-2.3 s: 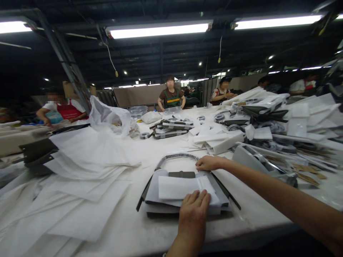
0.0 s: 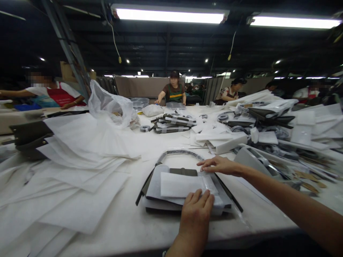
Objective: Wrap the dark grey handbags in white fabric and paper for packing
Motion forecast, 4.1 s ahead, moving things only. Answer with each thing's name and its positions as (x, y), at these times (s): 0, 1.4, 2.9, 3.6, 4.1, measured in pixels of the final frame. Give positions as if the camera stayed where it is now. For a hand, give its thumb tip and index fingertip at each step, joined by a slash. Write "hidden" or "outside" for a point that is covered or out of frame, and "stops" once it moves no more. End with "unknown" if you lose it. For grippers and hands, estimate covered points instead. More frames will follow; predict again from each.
left hand: (211, 203)/(214, 196) (211, 204)/(213, 195) (208, 205)/(211, 194) (208, 207)/(212, 193) (188, 202)/(198, 190)
right hand: (204, 171)/(201, 173) (198, 173)/(196, 172) (193, 167)/(193, 166) (196, 156)/(193, 154) (202, 202)/(196, 182)

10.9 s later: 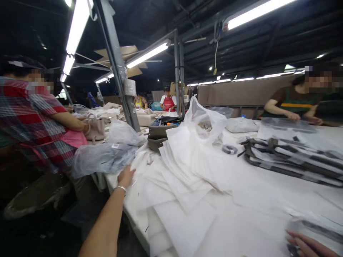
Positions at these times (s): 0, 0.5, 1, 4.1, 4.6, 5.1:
bundle of white fabric strips: (140, 171) (140, 171) (131, 150) hidden hidden hidden

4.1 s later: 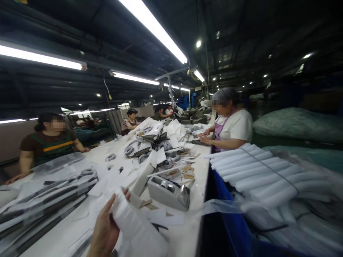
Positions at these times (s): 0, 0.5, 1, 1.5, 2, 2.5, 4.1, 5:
bundle of white fabric strips: (137, 228) outside hidden hidden outside outside outside outside

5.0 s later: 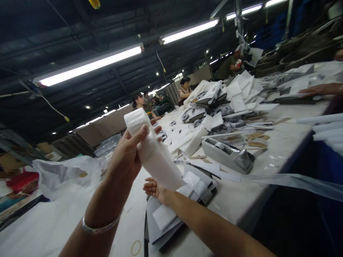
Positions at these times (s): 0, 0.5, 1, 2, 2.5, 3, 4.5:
dark grey handbag in white wrapping: (180, 203) (180, 203) (180, 203) (171, 206) (173, 203) (176, 195) (171, 205)
bundle of white fabric strips: (155, 157) (225, 181) (228, 179) stops
single white fabric strip: hidden hidden hidden hidden hidden (230, 187) (178, 200)
left hand: (147, 127)/(145, 118) (200, 145)/(199, 147) (174, 163)/(172, 155) (169, 228)/(173, 215) (174, 228)/(174, 211) (173, 226)/(173, 209) (176, 229)/(175, 212)
right hand: (151, 174)/(146, 181) (144, 177)/(140, 181) (150, 170)/(145, 176) (184, 212)/(175, 207) (234, 177)/(227, 171) (232, 174)/(229, 174) (190, 187)/(186, 185)

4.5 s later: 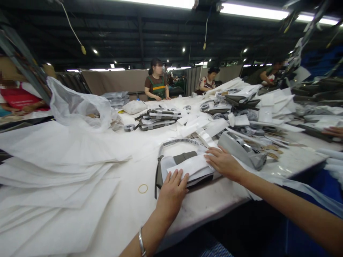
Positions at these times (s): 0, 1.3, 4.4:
dark grey handbag in white wrapping: (186, 168) (200, 169) (219, 136)
single white fabric strip: (193, 167) (190, 164) (181, 137)
left hand: (184, 186)/(188, 174) (172, 181)/(183, 171) (169, 163)/(174, 147)
right hand: (208, 161)/(204, 158) (189, 174)/(185, 177) (231, 183)/(223, 182)

